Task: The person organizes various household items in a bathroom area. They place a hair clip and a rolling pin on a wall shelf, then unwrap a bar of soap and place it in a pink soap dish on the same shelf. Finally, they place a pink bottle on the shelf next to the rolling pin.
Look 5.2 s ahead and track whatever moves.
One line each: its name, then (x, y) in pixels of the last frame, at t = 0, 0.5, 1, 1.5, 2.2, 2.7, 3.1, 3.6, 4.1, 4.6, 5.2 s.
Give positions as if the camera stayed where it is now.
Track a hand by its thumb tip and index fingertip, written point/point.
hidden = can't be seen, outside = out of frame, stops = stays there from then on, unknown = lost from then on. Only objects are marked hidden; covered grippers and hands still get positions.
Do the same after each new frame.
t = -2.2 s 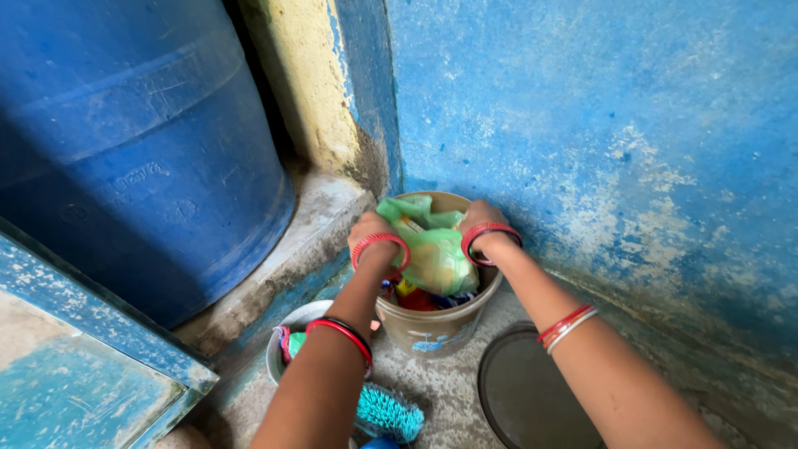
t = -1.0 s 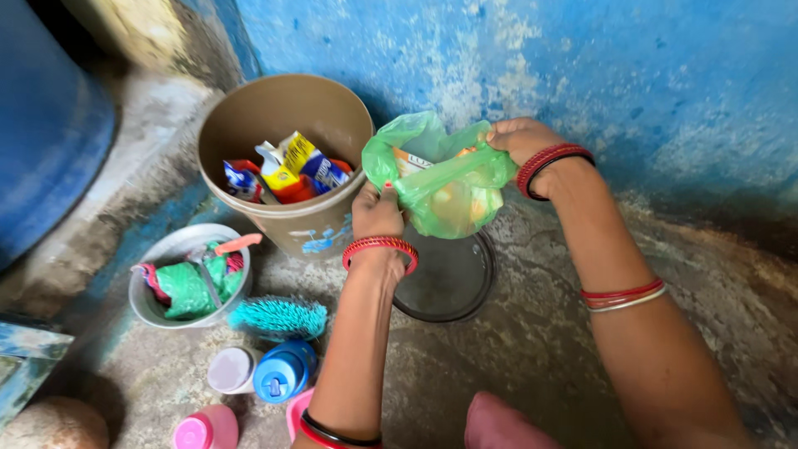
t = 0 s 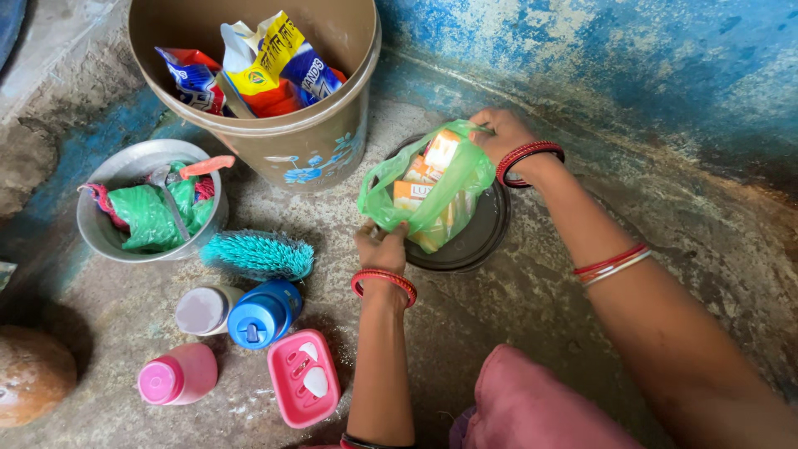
green plastic bag of soap bars: (430, 190) (439, 186) (439, 186) (451, 176) stops
pink soap dish base: (304, 380) (304, 380) (304, 380) (304, 380) (303, 427) (213, 376) (231, 347) (322, 296) (280, 355) (261, 373) (281, 319)
pink slotted soap dish tray: (304, 378) (304, 378) (304, 378) (304, 378) (299, 426) (204, 368) (180, 269) (277, 221) (205, 308) (197, 308) (321, 243)
knife with orange handle: (194, 170) (194, 170) (194, 170) (194, 170) (194, 170) (194, 170) (194, 170) (194, 170) (193, 209) (189, 232) (189, 232)
pink bottle: (178, 375) (178, 375) (178, 375) (178, 375) (178, 375) (178, 375) (178, 375) (178, 375) outside outside outside
blue bottle: (263, 314) (263, 314) (263, 314) (263, 314) (263, 314) (263, 314) (263, 314) (263, 314) (182, 366) (127, 405) (127, 405)
white bottle with lilac cap: (207, 311) (207, 311) (207, 311) (207, 311) (207, 311) (207, 311) (207, 311) (207, 311) (130, 342) (82, 368) (82, 368)
teal scrub brush: (257, 254) (257, 254) (257, 254) (257, 254) (257, 254) (257, 254) (257, 254) (257, 254) (175, 300) (154, 334) (154, 334)
metal bowl with green packets: (151, 201) (151, 201) (151, 201) (151, 201) (151, 201) (151, 201) (151, 201) (151, 201) (131, 223) (142, 230) (142, 230)
left hand: (403, 220)/(377, 217) (432, 220)/(399, 186) (399, 281)/(344, 249) outside (287, 420)/(242, 407) (97, 428)/(185, 346) (148, 384)/(219, 333) (270, 324)/(302, 300) (218, 371)/(237, 346) (199, 389)/(219, 367) (243, 350)/(244, 334)
right hand: (471, 135)/(470, 132) (428, 171)/(418, 166) (399, 233)/(388, 208) (313, 386)/(298, 376) (331, 403)/(272, 393) (245, 413)/(196, 323) (211, 339)/(211, 266) (284, 243)/(288, 237) (221, 340)/(227, 317) (206, 339)/(219, 315) (340, 272)/(339, 215)

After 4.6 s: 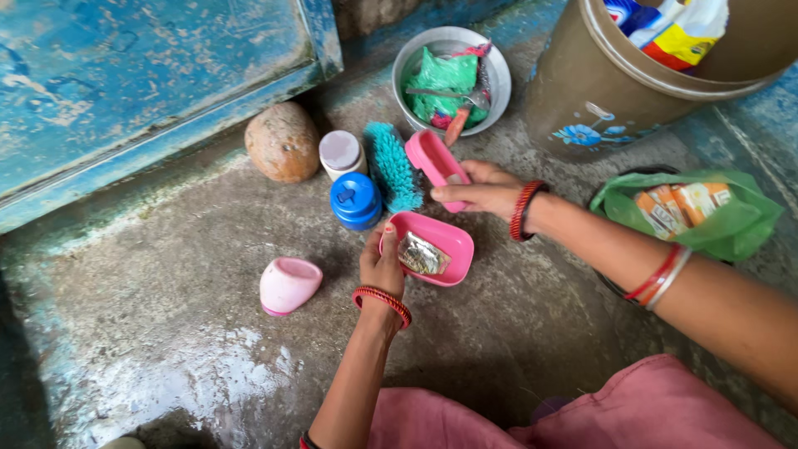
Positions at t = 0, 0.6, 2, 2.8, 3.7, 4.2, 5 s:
pink soap dish base: (428, 249) (452, 224) (436, 229) (447, 225) (442, 233) stops
pink slotted soap dish tray: (438, 167) (518, 190) (519, 203) (521, 191) (443, 226) (445, 229) (444, 234)
left hand: (388, 226)/(400, 222) (415, 225)/(417, 215) (413, 232)/(395, 217) (426, 221)/(416, 208) (417, 235)/(406, 215) stops
right hand: (434, 193)/(440, 185) (521, 223)/(550, 179) (522, 192)/(517, 177) (527, 219)/(539, 174) (471, 249)/(448, 192) (469, 255)/(447, 198) (474, 261)/(450, 206)

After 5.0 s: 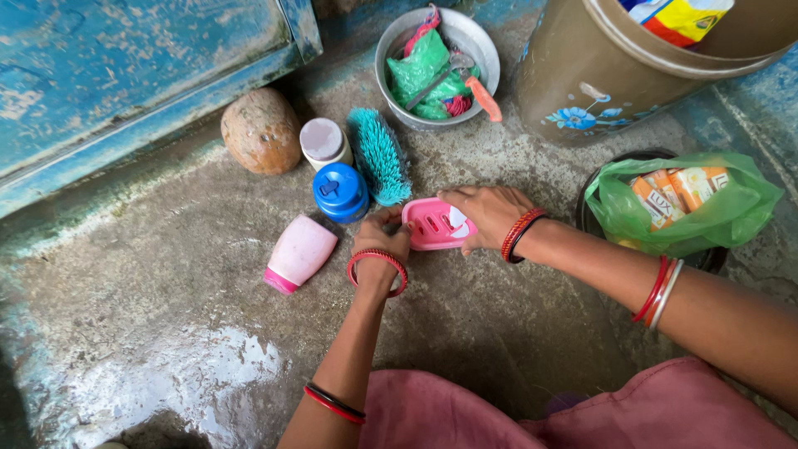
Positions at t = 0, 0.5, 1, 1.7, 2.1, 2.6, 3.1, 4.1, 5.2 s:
green plastic bag of soap bars: (681, 202) (681, 202) (681, 202) (681, 202) (690, 231) (692, 205) (682, 210) (706, 210) (704, 215)
pink soap dish base: (438, 228) (435, 224) (453, 218) stops
pink slotted soap dish tray: (438, 223) (435, 219) (454, 215) stops
orange wrapped Lux soap bar: hidden hidden hidden hidden hidden hidden hidden (696, 182) (749, 166)
left hand: (409, 223)/(402, 210) (408, 219)/(399, 207) (405, 157)/(386, 129) (628, 141)/(625, 108) (679, 193)/(692, 169) (661, 204)/(678, 192) (651, 203)/(654, 195) (706, 205)/(669, 149) (734, 122)/(764, 173)
right hand: (469, 251)/(444, 194) (466, 244)/(434, 177) (463, 181)/(448, 150) (676, 125)/(667, 101) (700, 182)/(692, 172) (691, 238)/(698, 200) (688, 251)/(696, 217) (751, 187)/(738, 162) (747, 184)/(768, 154)

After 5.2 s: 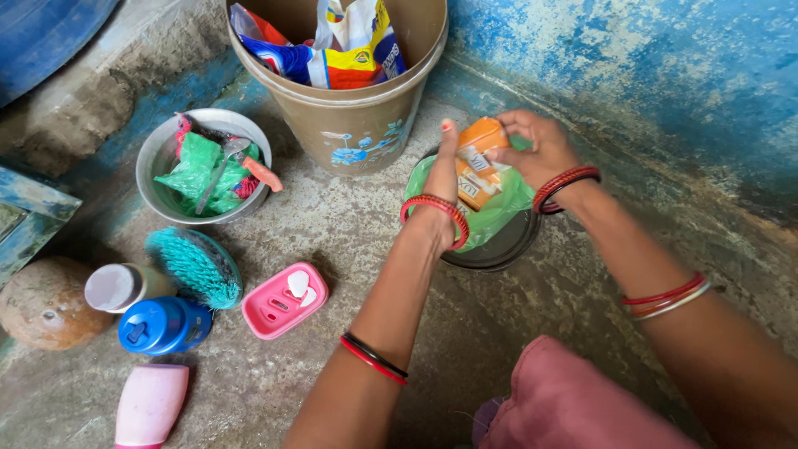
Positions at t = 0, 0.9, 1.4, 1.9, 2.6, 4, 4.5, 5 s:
green plastic bag of soap bars: (476, 193) (479, 182) (454, 196) (425, 212) stops
orange wrapped Lux soap bar: (481, 143) (466, 154) (398, 178) (220, 221) (198, 236) (318, 202) (318, 195) (320, 193)
knife with orange handle: (254, 168) (254, 168) (254, 168) (254, 168) (257, 158) (392, 157) (405, 161) (403, 167)
left hand: (442, 123)/(493, 144) (458, 170)/(447, 140) (387, 175)/(382, 172) (183, 228)/(201, 223) (159, 242)/(183, 239) (353, 212)/(316, 196) (353, 211)/(311, 172) (357, 211)/(313, 170)
right hand: (493, 155)/(494, 126) (520, 148)/(502, 112) (444, 144)/(435, 130) (286, 174)/(281, 169) (256, 170)/(266, 157) (411, 173)/(413, 166) (429, 176)/(397, 149) (428, 184)/(397, 155)

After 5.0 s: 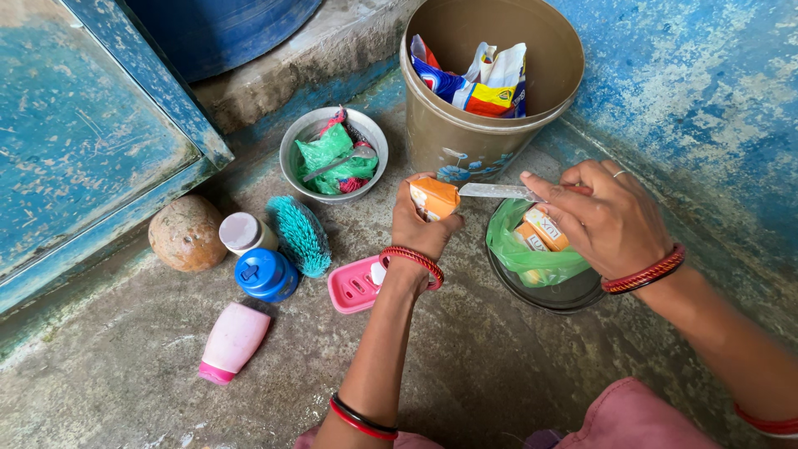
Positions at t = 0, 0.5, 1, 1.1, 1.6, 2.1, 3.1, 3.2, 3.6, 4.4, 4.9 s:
orange wrapped Lux soap bar: (434, 198) (436, 195) (432, 193) (431, 190) (443, 187) (439, 191) (433, 173) (431, 169) (435, 171) (433, 154) (425, 160)
knife with orange handle: (524, 192) (509, 197) (492, 203) (491, 198) (483, 191) (482, 201) (476, 184) (474, 180) (483, 199) (475, 201) (458, 182)
left hand: (462, 222)/(432, 178) (463, 213)/(433, 176) (460, 205)/(425, 175) (460, 204)/(427, 179) (467, 205)/(431, 178) (455, 211)/(433, 180) (439, 198)/(427, 159) (447, 197)/(420, 150) (391, 157)/(438, 170) (399, 122)/(464, 129) (407, 128)/(431, 138)
right hand: (546, 212)/(527, 180) (532, 222)/(514, 191) (511, 217)/(507, 209) (506, 212)/(505, 199) (498, 205)/(502, 202) (497, 203)/(483, 226) (486, 192)/(477, 207) (481, 192)/(474, 198) (478, 211)/(483, 184) (469, 216)/(455, 202) (466, 193)/(458, 218)

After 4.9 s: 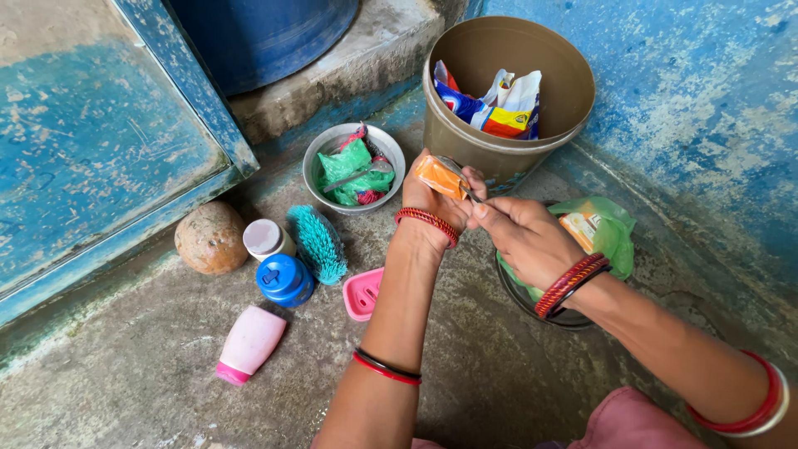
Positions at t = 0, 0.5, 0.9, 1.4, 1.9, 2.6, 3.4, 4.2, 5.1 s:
orange wrapped Lux soap bar: (443, 177) (446, 163) (443, 168) (441, 170) (440, 216) (434, 183) (418, 195) (447, 232) (430, 202)
knife with orange handle: (475, 200) (476, 187) (475, 190) (476, 200) (501, 241) (490, 228) (461, 239) (483, 228) (476, 220)
left hand: (427, 146)/(449, 157) (430, 138)/(452, 148) (418, 142)/(444, 152) (424, 138)/(444, 142) (434, 171)/(445, 186) (456, 163)/(436, 154) (430, 155)/(420, 159) (421, 268)/(405, 251) (412, 228)/(409, 185)
right hand: (483, 210)/(474, 234) (482, 191)/(479, 222) (477, 196)/(472, 225) (480, 204)/(475, 231) (504, 256)/(499, 240) (507, 235)/(515, 242) (473, 248)/(488, 262) (520, 232)/(517, 221) (486, 231)/(485, 244)

